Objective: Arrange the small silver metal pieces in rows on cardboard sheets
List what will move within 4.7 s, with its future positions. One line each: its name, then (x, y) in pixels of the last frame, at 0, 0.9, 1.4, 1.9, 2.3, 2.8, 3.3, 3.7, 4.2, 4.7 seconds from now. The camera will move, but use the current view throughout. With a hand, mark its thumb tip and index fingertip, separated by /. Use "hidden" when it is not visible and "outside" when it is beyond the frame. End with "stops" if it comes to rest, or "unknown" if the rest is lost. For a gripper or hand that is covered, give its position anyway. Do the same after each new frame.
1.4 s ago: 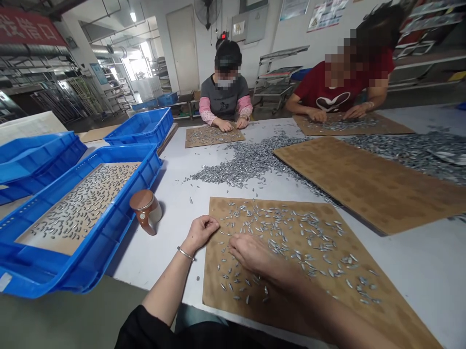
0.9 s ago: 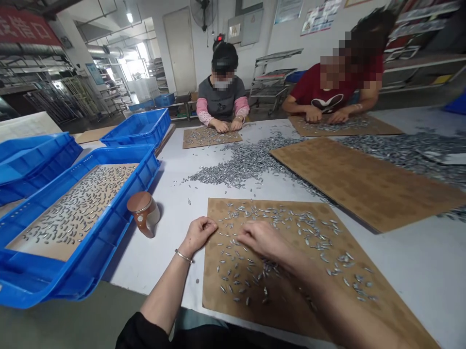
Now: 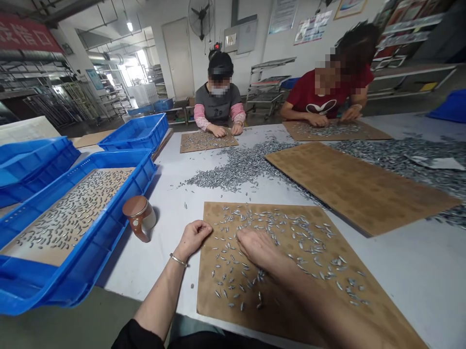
small silver metal pieces: (268, 248) (266, 245) (264, 243) (261, 241) (260, 240) (262, 241) stops
left hand: (213, 229)/(211, 232) (218, 227)/(218, 231) (216, 231)/(217, 237) (219, 222)/(222, 224) (219, 222)/(222, 227) (208, 212)/(211, 216) stops
right hand: (242, 240)/(242, 245) (243, 231)/(245, 238) (237, 227)/(237, 232) (231, 216)/(231, 221) (230, 214)/(232, 220) (220, 215)/(221, 220) (234, 220)/(232, 224) (224, 211)/(224, 215) (229, 224)/(233, 231) (233, 228)/(234, 233)

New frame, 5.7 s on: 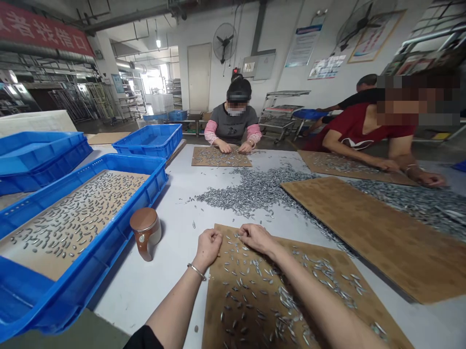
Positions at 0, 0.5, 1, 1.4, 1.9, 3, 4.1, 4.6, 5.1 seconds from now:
small silver metal pieces: (277, 283) (275, 281) (275, 280) (276, 282) (273, 280) (274, 281) (286, 288) (286, 293) (277, 281)
left hand: (223, 234)/(222, 239) (222, 232)/(221, 238) (223, 232)/(221, 237) (222, 233)/(221, 238) (222, 233)/(221, 238) (223, 234)/(223, 238) (223, 237)/(225, 240) (243, 238)/(246, 244) (241, 234)/(240, 237)
right hand: (244, 237)/(242, 238) (231, 233)/(233, 236) (241, 232)/(243, 234) (242, 236)/(242, 240) (233, 236)/(236, 239) (238, 237)/(241, 244) (278, 270)/(279, 279) (279, 250)/(268, 251) (255, 233)/(253, 235)

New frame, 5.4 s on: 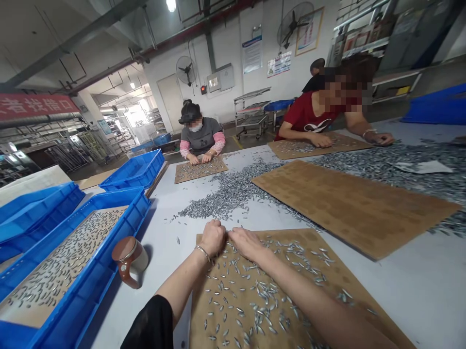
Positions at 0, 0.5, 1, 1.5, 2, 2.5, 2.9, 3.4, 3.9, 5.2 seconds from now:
left hand: (221, 233)/(222, 236) (220, 236)/(220, 240) (223, 239)/(225, 244) (222, 239)/(222, 244) (210, 237)/(212, 242) (201, 240)/(204, 244) (196, 243)/(199, 247) (197, 246)/(200, 248) (197, 246)/(199, 247) (227, 262)/(229, 265)
right hand: (234, 237)/(232, 241) (236, 240)/(235, 244) (239, 233)/(235, 235) (231, 232)/(230, 235) (227, 237)/(227, 240) (226, 242)/(226, 244) (227, 250)/(229, 255) (227, 253)/(227, 257) (228, 250)/(227, 254) (243, 268)/(243, 274)

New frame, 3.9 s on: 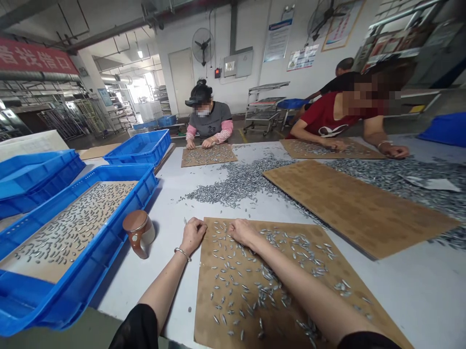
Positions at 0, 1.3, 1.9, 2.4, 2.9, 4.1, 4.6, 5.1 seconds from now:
small silver metal pieces: (265, 264) (269, 267) (271, 267) (271, 268) (270, 266) (270, 264) (273, 267) (276, 270)
left hand: (204, 226)/(206, 228) (234, 244)/(235, 246) (226, 238)/(229, 245) (245, 254)/(245, 264) (241, 258)/(245, 264) (236, 243)/(238, 245) (238, 244)/(241, 250) (250, 275)/(249, 283)
right hand: (235, 233)/(235, 237) (250, 250)/(249, 256) (260, 254)/(260, 261) (254, 252)/(255, 259) (254, 249)/(255, 256) (256, 243)/(254, 248) (278, 265)/(280, 275) (271, 281)/(272, 294)

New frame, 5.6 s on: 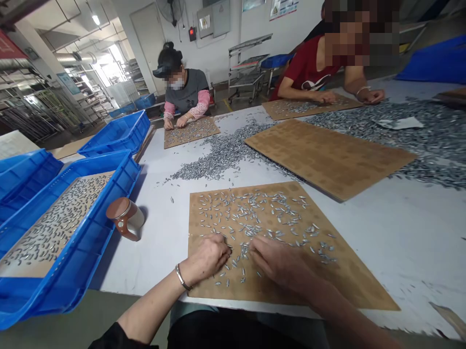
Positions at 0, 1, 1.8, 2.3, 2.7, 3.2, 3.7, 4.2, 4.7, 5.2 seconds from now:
left hand: (227, 251)/(226, 259) (218, 251)/(220, 261) (213, 253)/(218, 257) (191, 255)/(197, 255) (194, 257)/(199, 259) (196, 256)/(201, 258) (210, 246)/(216, 250) (207, 242)/(212, 247) (205, 244)/(210, 248) (202, 227)/(207, 233)
right hand: (254, 247)/(254, 256) (256, 264)/(254, 273) (238, 271)/(239, 277) (241, 258)/(246, 267) (235, 254)/(236, 260) (232, 256)/(230, 262) (236, 246)/(238, 254) (234, 241)/(235, 248) (234, 247)/(238, 256) (242, 230)/(244, 239)

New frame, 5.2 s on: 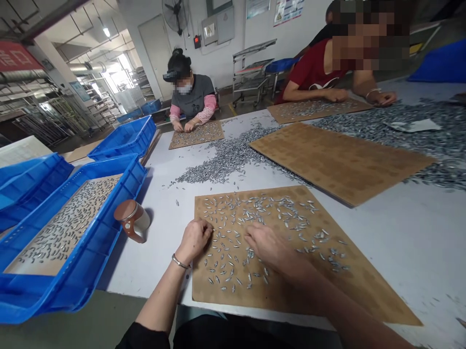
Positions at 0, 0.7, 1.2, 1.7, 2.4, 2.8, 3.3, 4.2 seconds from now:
left hand: (208, 230)/(212, 236) (210, 231)/(214, 237) (212, 231)/(213, 237) (212, 233)/(215, 237) (210, 229)/(213, 235) (246, 244)/(247, 251) (207, 231)/(209, 234) (203, 236)/(207, 240)
right hand: (249, 234)/(251, 244) (252, 235)/(253, 242) (268, 256)/(265, 261) unknown

